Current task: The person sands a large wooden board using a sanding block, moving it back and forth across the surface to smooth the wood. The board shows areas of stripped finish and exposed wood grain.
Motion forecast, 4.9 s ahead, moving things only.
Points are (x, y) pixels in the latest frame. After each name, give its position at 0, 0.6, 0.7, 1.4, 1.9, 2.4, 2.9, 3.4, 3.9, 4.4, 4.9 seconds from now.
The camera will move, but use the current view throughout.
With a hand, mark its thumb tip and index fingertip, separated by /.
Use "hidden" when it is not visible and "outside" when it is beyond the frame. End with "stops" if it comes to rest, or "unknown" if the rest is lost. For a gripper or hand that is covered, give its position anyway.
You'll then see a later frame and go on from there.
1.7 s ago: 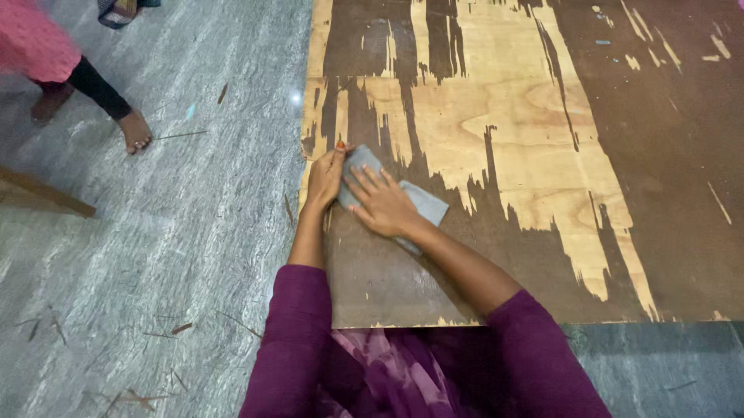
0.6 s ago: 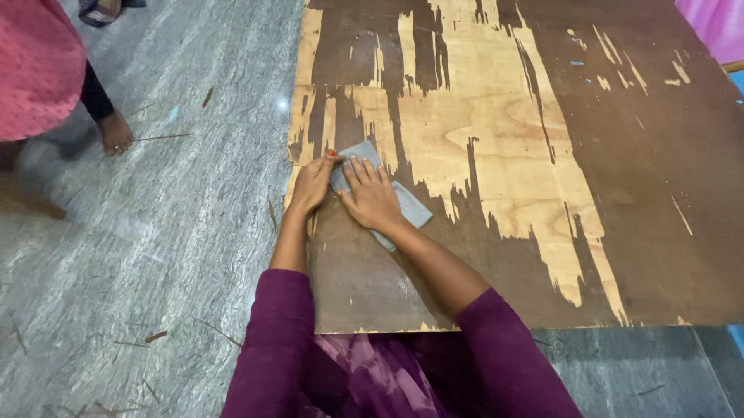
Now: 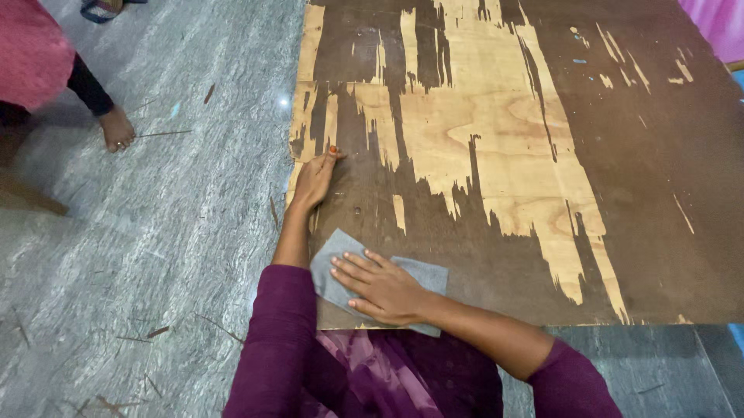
folded grey sandpaper sheet: (379, 282) (381, 187) (383, 197) (366, 250) (372, 182) (383, 275) (373, 184) (367, 281) (371, 237) (392, 218) (387, 254)
left hand: (332, 150)/(340, 158) (325, 149)/(338, 154) (325, 149)/(339, 155) (330, 154)/(337, 157) (325, 147)/(335, 148) (322, 147)/(335, 150) (318, 146)/(335, 150) stops
right hand: (350, 303)/(334, 267) (347, 186)/(351, 157) (350, 200)/(351, 169) (339, 262)/(320, 233) (337, 184)/(339, 153) (358, 288)/(346, 251) (339, 183)/(340, 155) (334, 304)/(318, 271) (335, 244)/(331, 214) (355, 212)/(360, 184) (352, 257)/(354, 224)

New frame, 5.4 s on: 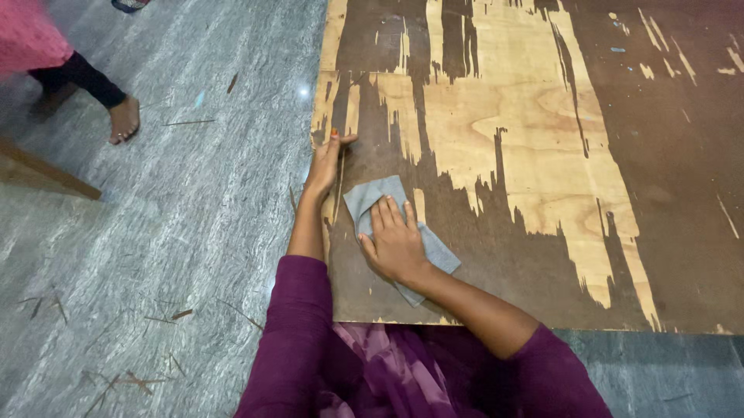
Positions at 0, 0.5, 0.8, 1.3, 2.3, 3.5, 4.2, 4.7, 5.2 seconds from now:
folded grey sandpaper sheet: (401, 239) (397, 239) (400, 252) (393, 254) (392, 276) (399, 258) (400, 258) (398, 245) (400, 242)
left hand: (334, 133)/(354, 138) (334, 133)/(355, 139) (333, 133)/(354, 139) (334, 133)/(355, 140) (344, 137)/(358, 141) stops
right hand: (362, 236)/(376, 204) (361, 234)/(373, 199) (360, 248)/(375, 213) (358, 254)/(366, 217) (355, 287)/(343, 246) (369, 254)/(370, 215) (367, 252)/(374, 213) (360, 240)/(374, 205) (361, 236)/(376, 206)

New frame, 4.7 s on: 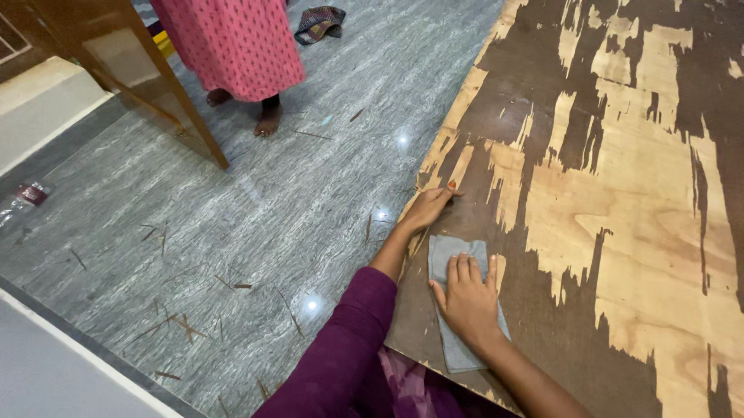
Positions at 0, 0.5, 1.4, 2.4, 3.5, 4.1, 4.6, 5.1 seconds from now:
folded grey sandpaper sheet: (467, 302) (470, 300) (476, 292) (472, 238) (520, 294) (469, 330) (475, 237) (459, 317)
left hand: (451, 187)/(460, 194) (452, 187)/(461, 194) (452, 187)/(462, 194) (439, 184)/(454, 194) (442, 185)/(451, 189) (405, 168)/(427, 175) (400, 167)/(426, 173) (399, 168)/(424, 174)
right hand: (433, 282)/(457, 256) (435, 279)/(458, 257) (444, 275)/(469, 244) (449, 221)/(469, 197) (498, 279)/(508, 247) (441, 322)/(445, 283) (452, 219)/(467, 197) (430, 300)/(446, 265)

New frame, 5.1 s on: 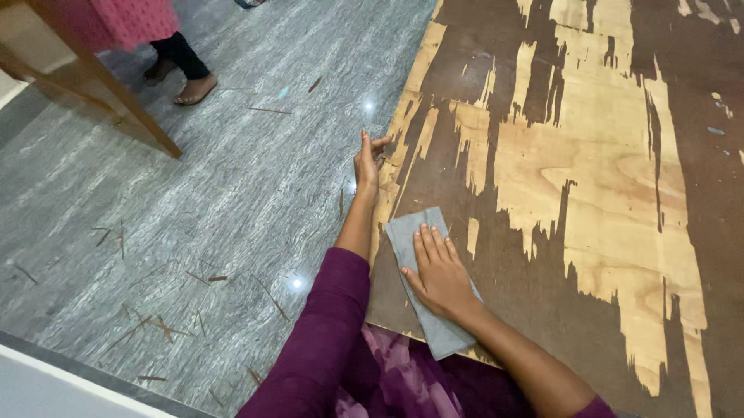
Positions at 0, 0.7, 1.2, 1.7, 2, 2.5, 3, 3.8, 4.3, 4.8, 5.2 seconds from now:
folded grey sandpaper sheet: (435, 281) (431, 231) (429, 304) (437, 200) (440, 222) (429, 275) (439, 238) (437, 280) (443, 267) (436, 247) (445, 212)
left hand: (361, 135)/(389, 138) (366, 134)/(392, 136) (370, 133)/(394, 138) (417, 157)/(412, 159) (425, 163)/(419, 157) (420, 160)/(419, 159) (418, 155)/(415, 154) (419, 156)/(416, 156) (420, 156)/(415, 157) (416, 160)/(415, 156) (422, 162)/(416, 151)
right hand: (406, 267)/(419, 230) (398, 222)/(407, 189) (397, 297)/(401, 257) (416, 180)/(437, 157) (415, 204)/(436, 178) (401, 258)/(419, 224) (408, 219)/(432, 191) (405, 263)/(426, 229) (411, 249)/(439, 217) (404, 232)/(419, 199) (413, 198)/(427, 168)

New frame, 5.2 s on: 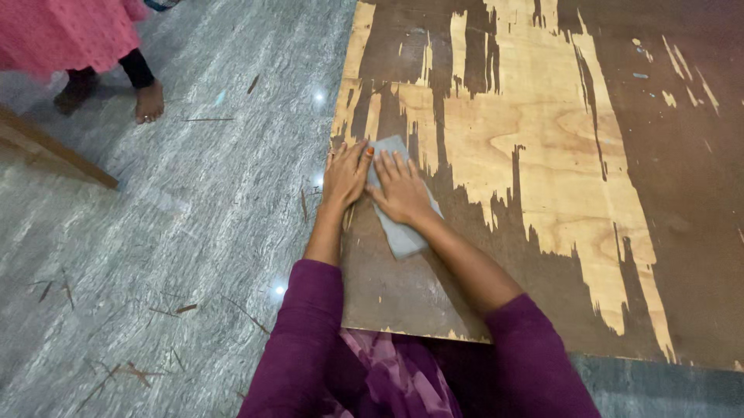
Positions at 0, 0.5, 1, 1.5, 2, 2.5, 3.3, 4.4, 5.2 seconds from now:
folded grey sandpaper sheet: (402, 196) (462, 285) (448, 199) (468, 299) (411, 211) (403, 244) (403, 183) (439, 302) (401, 206)
left hand: (370, 151)/(363, 141) (404, 178)/(382, 151) (400, 173)/(385, 151) (401, 171)/(387, 153) (383, 160)/(382, 149) (354, 137)/(362, 128) (315, 133)/(346, 126) (351, 137)/(369, 141) (346, 135)/(368, 140)
right hand: (368, 189)/(377, 155) (432, 278)/(439, 239) (424, 187)/(437, 159) (432, 317)/(433, 265) (376, 205)/(385, 169) (373, 244)/(371, 207) (382, 169)/(390, 144) (406, 319)/(403, 273) (375, 193)/(388, 163)

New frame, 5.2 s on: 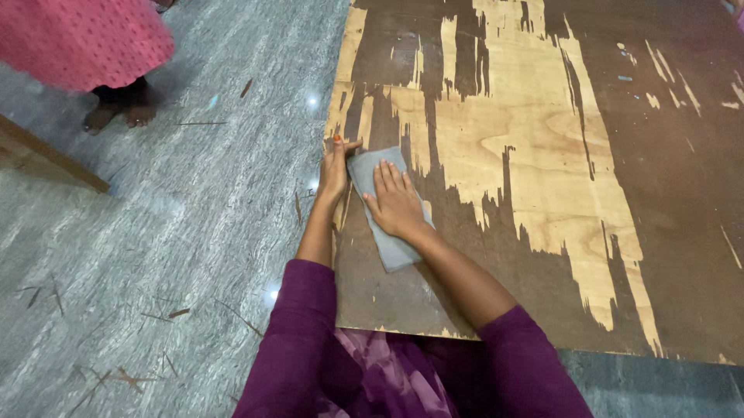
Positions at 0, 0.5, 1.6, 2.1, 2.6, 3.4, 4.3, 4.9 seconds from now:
folded grey sandpaper sheet: (392, 208) (393, 272) (398, 273) (397, 256) (389, 221) (445, 294) (443, 232) (410, 241)
left hand: (336, 139)/(358, 143) (338, 139)/(360, 142) (345, 141)/(361, 149) (344, 141)/(361, 148) (344, 141)/(360, 148) (393, 196)/(371, 156) (390, 217)/(379, 162) (381, 171)/(377, 160)
right hand: (366, 196)/(378, 166) (365, 267)/(368, 227) (369, 267)/(379, 228) (365, 250)/(383, 211) (357, 211)/(367, 177) (418, 300)/(422, 257) (416, 224)/(427, 190) (381, 235)/(384, 200)

